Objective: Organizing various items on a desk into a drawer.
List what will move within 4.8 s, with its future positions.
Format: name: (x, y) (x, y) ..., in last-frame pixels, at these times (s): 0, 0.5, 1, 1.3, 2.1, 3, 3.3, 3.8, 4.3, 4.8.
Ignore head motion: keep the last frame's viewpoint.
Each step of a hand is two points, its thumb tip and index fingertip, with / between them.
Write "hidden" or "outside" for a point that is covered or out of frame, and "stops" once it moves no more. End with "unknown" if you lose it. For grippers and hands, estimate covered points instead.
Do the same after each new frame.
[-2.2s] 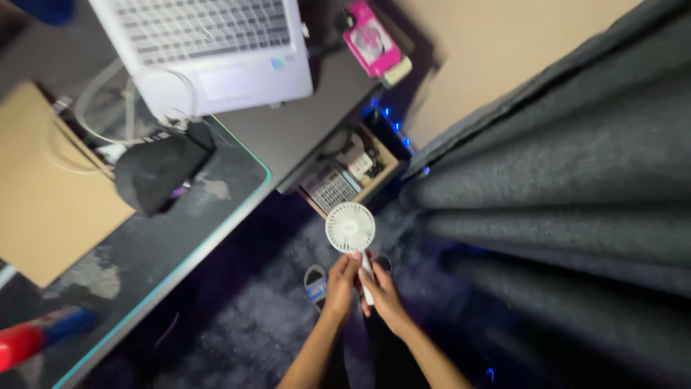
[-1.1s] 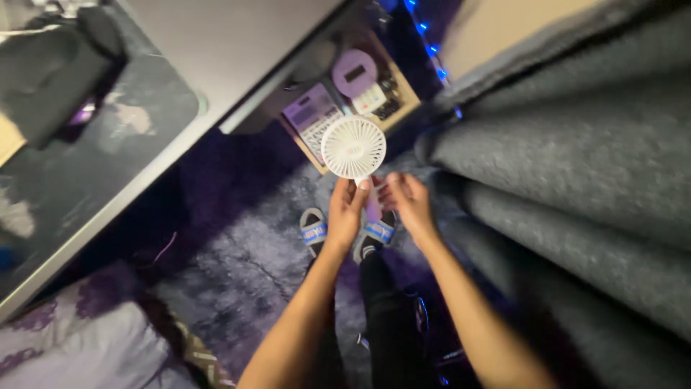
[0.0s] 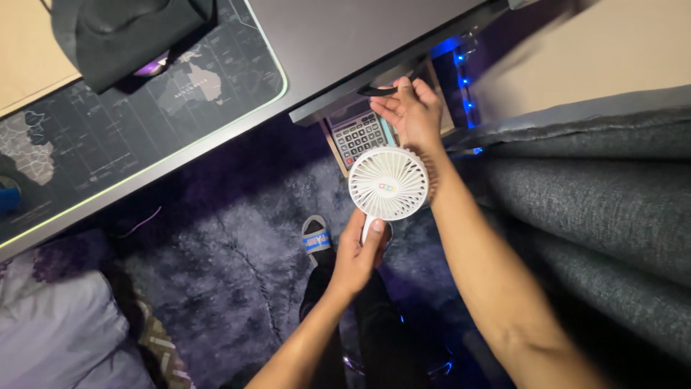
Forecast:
white handheld fan: (385, 192) (389, 188) (378, 196) (386, 197) (388, 198) (399, 187) (383, 159) (379, 157) (422, 90) (413, 42)
wooden drawer with grey front: (373, 78) (378, 82) (408, 101) (407, 110) (410, 126) (398, 109) stops
left hand: (381, 221)/(385, 202) (382, 217)/(388, 198) (372, 226)/(378, 203) (379, 228)/(380, 201) (385, 230)/(386, 210) (394, 219)/(399, 218) (382, 191)/(392, 193) (371, 176)/(382, 163) (372, 148)/(374, 131) (382, 156)/(393, 155)
right hand: (404, 77)/(396, 84) (406, 82)/(394, 91) (426, 143)/(420, 147) (431, 178)/(432, 182) (435, 215)/(441, 209) (442, 202)/(437, 203) (438, 200)/(423, 207) (427, 195)/(418, 182) (487, 124)/(477, 121) (460, 46)/(452, 47)

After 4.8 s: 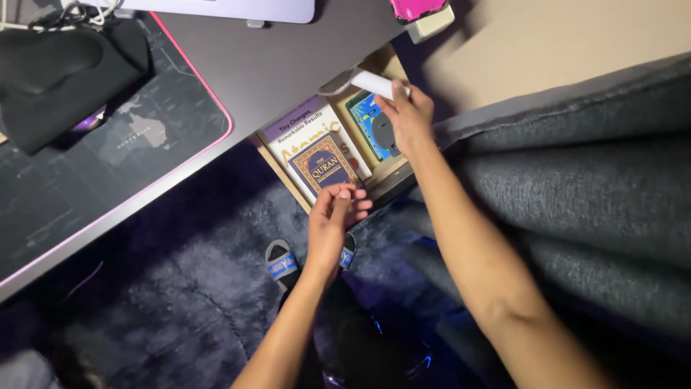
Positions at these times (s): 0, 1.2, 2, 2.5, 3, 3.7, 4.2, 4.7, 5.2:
left hand: (344, 190)/(354, 187) (332, 192)/(342, 191) (330, 200)/(340, 199) (332, 209)/(341, 208) (331, 207)/(340, 206) (319, 250)/(323, 247) (286, 282)/(293, 279) (293, 268)/(305, 262) (354, 219)/(361, 223)
right hand: (398, 80)/(391, 82) (361, 54)/(357, 52) (352, 78)/(353, 74) (350, 167)/(353, 142) (332, 163)/(348, 131) (357, 266)/(351, 253) (366, 246)/(357, 238) (368, 223)/(363, 215) (386, 184)/(383, 180)

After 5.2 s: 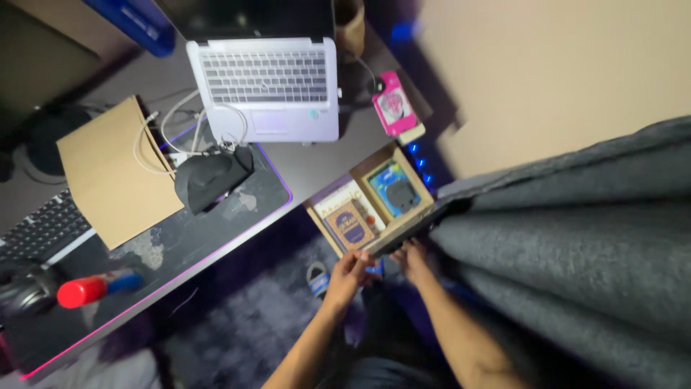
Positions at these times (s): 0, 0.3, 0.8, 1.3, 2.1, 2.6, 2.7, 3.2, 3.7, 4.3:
wooden drawer with grey front: (373, 205) (370, 208) (371, 212) (364, 205) (346, 188) stops
left hand: (364, 256)/(370, 261) (369, 252)/(374, 256) (368, 249)/(374, 250) (361, 250)/(368, 253) (339, 241)/(346, 239) (326, 243)/(334, 237) (314, 241)/(322, 234) (249, 288)/(263, 249) (157, 366)/(178, 305) (70, 382)/(102, 325)
right hand: (402, 239)/(399, 236) (397, 246)/(399, 240) (399, 250)/(395, 244) (379, 227)/(378, 227) (356, 193)/(355, 192) (356, 186)/(352, 188) (355, 191)/(353, 192) (299, 253)/(287, 259) (239, 280)/(237, 289) (171, 311)/(166, 314)

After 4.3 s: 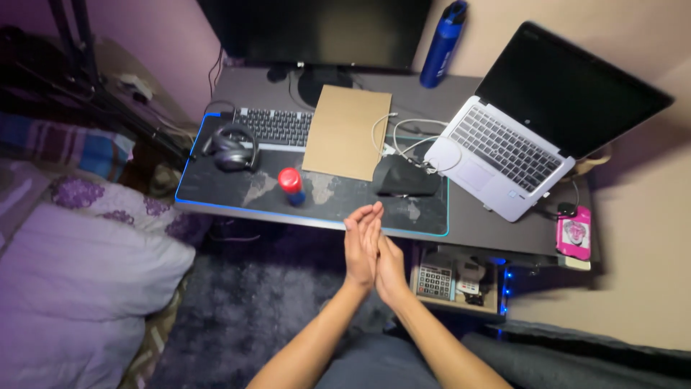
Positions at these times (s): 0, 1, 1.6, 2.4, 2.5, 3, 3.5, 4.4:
large brown envelope: (348, 133) (348, 133) (352, 138) (345, 134) (341, 135) (343, 159) (430, 147) (415, 211)
left hand: (346, 225)/(369, 210) (334, 198)/(330, 200) (330, 163)/(299, 166) (315, 145)/(312, 136) (307, 145)/(306, 135) (283, 143)/(286, 132) (325, 132)/(333, 128) (375, 198)/(378, 193)
right hand: (379, 235)/(365, 234) (382, 199)/(371, 204) (391, 211)/(382, 212) (367, 201)/(376, 193) (365, 190)/(391, 168) (385, 157)/(400, 133) (432, 186)/(434, 189) (451, 225)/(451, 215)

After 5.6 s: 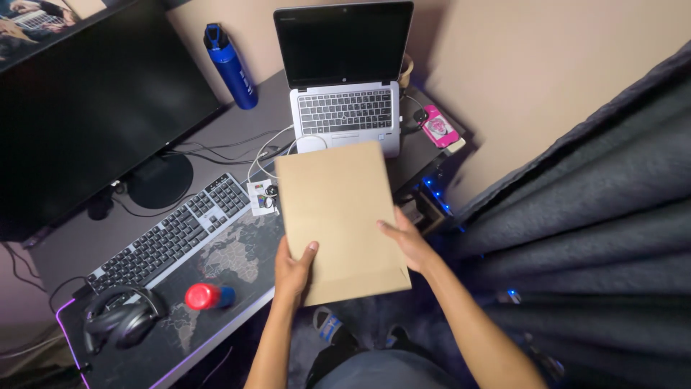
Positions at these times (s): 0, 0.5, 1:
large brown envelope: (342, 223) (361, 214) (383, 234)
left hand: (319, 244)/(308, 231) (348, 245)/(329, 235) (368, 280)/(358, 254)
right hand: (379, 223)/(377, 206) (405, 245)/(403, 230) (419, 231)/(417, 218)

